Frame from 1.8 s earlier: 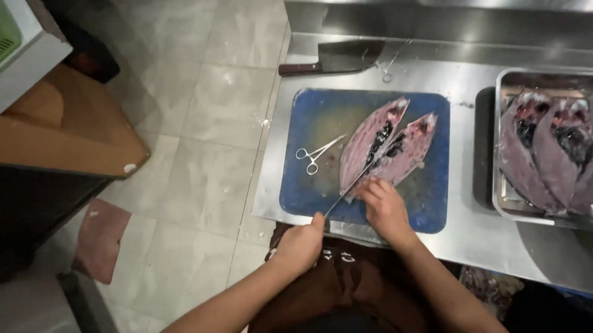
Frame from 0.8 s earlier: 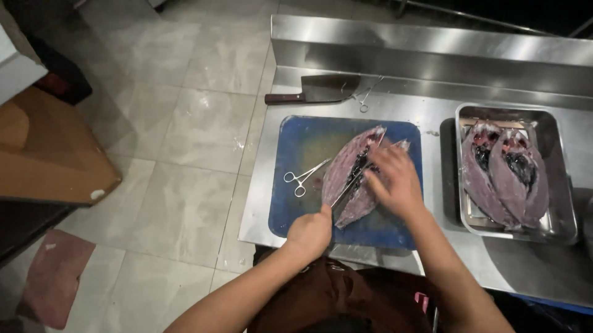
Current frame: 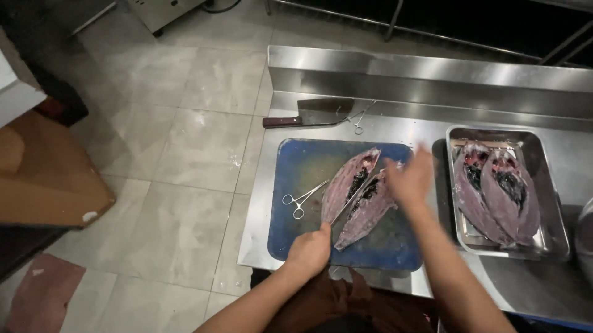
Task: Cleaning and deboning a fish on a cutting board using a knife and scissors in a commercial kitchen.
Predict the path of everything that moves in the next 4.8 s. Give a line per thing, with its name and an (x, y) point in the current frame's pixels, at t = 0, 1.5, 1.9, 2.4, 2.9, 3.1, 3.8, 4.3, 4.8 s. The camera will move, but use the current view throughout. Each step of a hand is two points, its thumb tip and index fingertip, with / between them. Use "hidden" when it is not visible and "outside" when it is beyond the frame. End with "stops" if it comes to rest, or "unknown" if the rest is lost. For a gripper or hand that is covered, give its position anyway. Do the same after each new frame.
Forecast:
long knife with yellow handle: (345, 206) (376, 206) (374, 211) (358, 227) (368, 215) (369, 217) (305, 190) (280, 194) outside
left hand: (316, 245)/(322, 236) (354, 229)/(355, 222) (351, 233)/(352, 227) (341, 251)/(337, 253) (348, 233)/(348, 229) (351, 240)/(347, 234) (319, 215)/(318, 212) (323, 218)/(322, 215) (328, 210)/(322, 214)
right hand: (386, 159)/(421, 144) (394, 217)/(408, 208) (392, 215)/(395, 209) (391, 211)/(395, 211) (402, 222)/(406, 220) (437, 215)/(440, 213) (363, 201)/(375, 195) (369, 201)/(377, 194) (377, 196)/(384, 191)

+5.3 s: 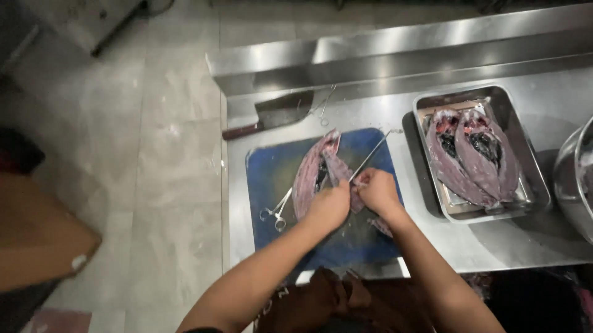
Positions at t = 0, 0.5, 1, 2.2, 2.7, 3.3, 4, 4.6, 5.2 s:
long knife with yellow handle: (359, 169) (315, 223) (279, 228) hidden hidden hidden hidden hidden hidden
left hand: (341, 193)/(341, 192) (289, 261)/(291, 256) (274, 255)/(271, 263) (343, 237)/(339, 219) (361, 237)/(358, 227) (401, 256)/(407, 232) (399, 254)/(407, 233) (337, 235)/(330, 208) (292, 273)/(290, 247)
right hand: (357, 188)/(359, 183) (377, 177)/(392, 178) (334, 182)/(342, 163) (380, 238)/(388, 220) (414, 224)/(421, 214) outside outside (377, 192)/(379, 174) (349, 140)/(340, 124)

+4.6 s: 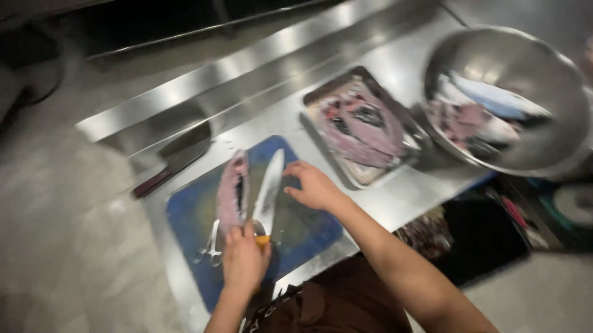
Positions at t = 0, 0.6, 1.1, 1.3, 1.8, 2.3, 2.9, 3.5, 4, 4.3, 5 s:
left hand: (268, 245)/(252, 223) (231, 300)/(224, 277) (194, 289)/(196, 294) (215, 263)/(209, 251) (258, 247)/(255, 243) (269, 231)/(268, 225) (268, 275)/(268, 265) (248, 266)/(246, 258) (240, 267)/(241, 257) (246, 247)/(246, 242) (250, 247)/(249, 244)
right hand: (286, 191)/(283, 175) (245, 154)/(232, 144) (238, 181)/(251, 178) (264, 206)/(286, 216) (281, 220)/(282, 206) (281, 219)/(278, 207) (280, 223)/(278, 217) (264, 217)/(262, 198) (258, 220)/(259, 202) stops

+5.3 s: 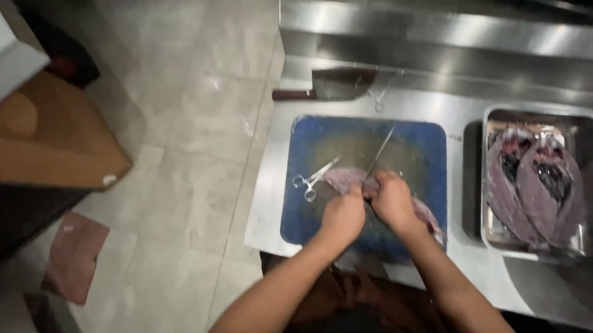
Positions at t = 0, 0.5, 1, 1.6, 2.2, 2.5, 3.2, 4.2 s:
left hand: (356, 200)/(353, 196) (352, 212)/(355, 204) (345, 205)/(345, 204) (335, 228)/(336, 219) (346, 218)/(344, 213) (357, 210)/(355, 203) (347, 210)/(344, 211) (354, 211)/(353, 209)
right hand: (367, 193)/(373, 181) (352, 111)/(368, 70) (363, 143)/(367, 121) (366, 202)/(373, 187) (371, 196)/(380, 185) (372, 196)/(376, 192) (375, 207)/(380, 202) (374, 215)/(375, 204)

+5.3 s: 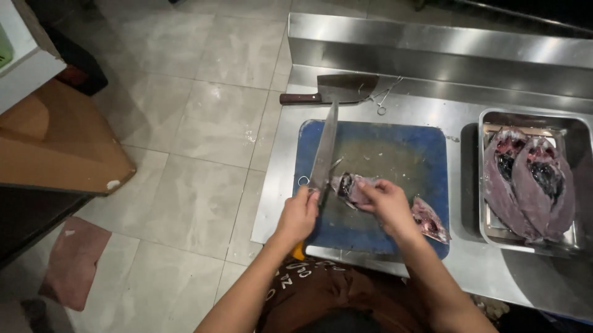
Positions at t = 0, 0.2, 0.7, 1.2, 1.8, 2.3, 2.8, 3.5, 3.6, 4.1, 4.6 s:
left hand: (317, 195)/(315, 202) (308, 194)/(308, 203) (312, 191)/(311, 202) (334, 195)/(330, 205) (365, 208)/(358, 204) (375, 212)/(369, 197) (376, 212)/(365, 199) (374, 213)/(363, 201) (372, 214)/(362, 199) (355, 212)/(342, 202) (343, 211)/(331, 200)
right hand: (359, 183)/(366, 188) (363, 192)/(377, 183) (342, 211)/(355, 186) (411, 227)/(422, 217) (417, 229)/(424, 217) (521, 228)/(532, 231) outside outside (591, 195)/outside (540, 167)/(565, 158) (554, 160)/(575, 162)

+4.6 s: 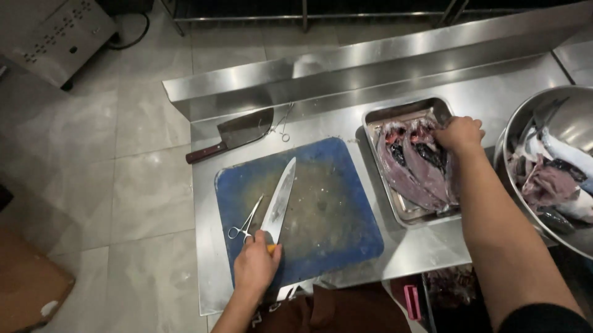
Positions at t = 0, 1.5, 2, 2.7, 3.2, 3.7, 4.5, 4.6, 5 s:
left hand: (278, 247)/(264, 241) (257, 256)/(245, 254) (252, 256)/(244, 245) (252, 250)/(250, 258) (254, 292)/(273, 254) (259, 286)/(279, 250) (239, 280)/(273, 245) (244, 277)/(267, 249) (237, 270)/(260, 247)
right hand: (432, 132)/(449, 128) (325, 180)/(342, 162) (300, 245)/(311, 210) (318, 242)/(318, 219) (319, 239)/(321, 215) (318, 240)/(321, 216) (318, 239)/(318, 218) (318, 238)/(317, 218) (319, 238)/(319, 213)

